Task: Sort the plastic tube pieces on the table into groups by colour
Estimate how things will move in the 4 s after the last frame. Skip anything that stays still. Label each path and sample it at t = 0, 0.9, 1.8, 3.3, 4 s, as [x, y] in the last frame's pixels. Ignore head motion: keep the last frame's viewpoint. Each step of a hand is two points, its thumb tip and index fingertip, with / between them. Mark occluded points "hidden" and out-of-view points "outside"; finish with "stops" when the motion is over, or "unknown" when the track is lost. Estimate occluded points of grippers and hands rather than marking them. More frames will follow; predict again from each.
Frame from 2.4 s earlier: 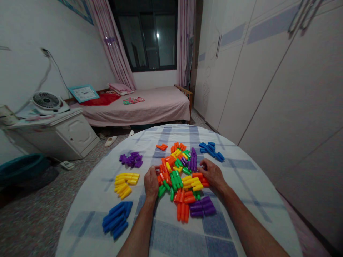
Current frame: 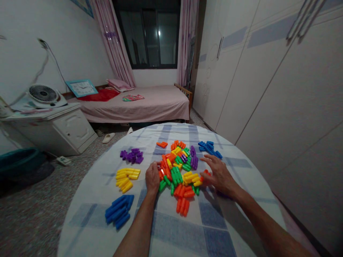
long purple tube piece: [193, 157] [202, 159] hidden hidden [221, 182]
right hand: [203, 172]/[200, 161] [200, 165]/[198, 156] [208, 169]/[205, 158] [217, 173]/[211, 167] [228, 167]/[226, 167]

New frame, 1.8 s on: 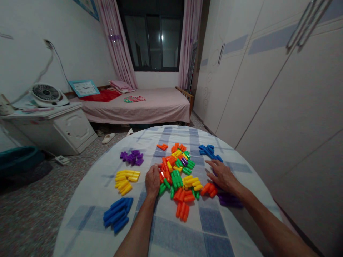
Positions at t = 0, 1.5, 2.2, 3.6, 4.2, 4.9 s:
short orange tube piece: hidden hidden [224, 172] [223, 172] [203, 175] [203, 175]
right hand: [209, 172]/[205, 162] [217, 177]/[212, 171] [229, 172]/[227, 172] [225, 172]/[222, 170] [213, 172]/[210, 164] [208, 194]/[206, 191]

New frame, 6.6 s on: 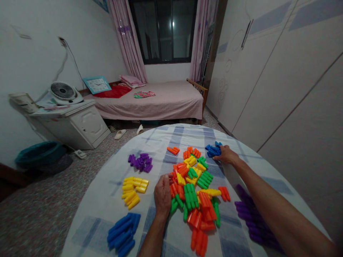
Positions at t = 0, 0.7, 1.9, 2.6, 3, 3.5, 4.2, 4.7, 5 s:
short orange tube piece: [225, 193] [225, 193] [225, 193] [219, 171] [181, 169] [183, 161] [185, 152] stops
small orange tube cluster: [192, 153] [187, 153] [172, 146] stops
short green tube piece: [202, 161] hidden [192, 154] [191, 154] [191, 154] [191, 154] [191, 154] [195, 155] [195, 161]
right hand: [214, 157]/[218, 149] [184, 161]/[186, 147] [197, 156]/[195, 153] [216, 176]/[212, 170] [187, 176]/[175, 166] [179, 170]/[172, 164] [188, 150]/[184, 143] [191, 159]/[191, 155] [198, 157]/[199, 160]

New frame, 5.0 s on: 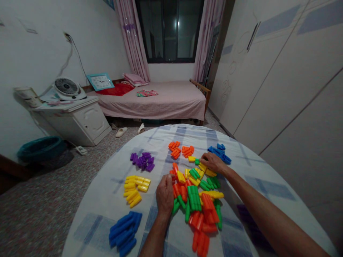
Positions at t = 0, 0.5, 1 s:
short green tube piece: [197, 162] [199, 162] [211, 158]
short yellow tube piece: [192, 158] [192, 158] [208, 154]
right hand: [200, 159]/[201, 161] [206, 161]/[205, 162] [213, 160]/[211, 157]

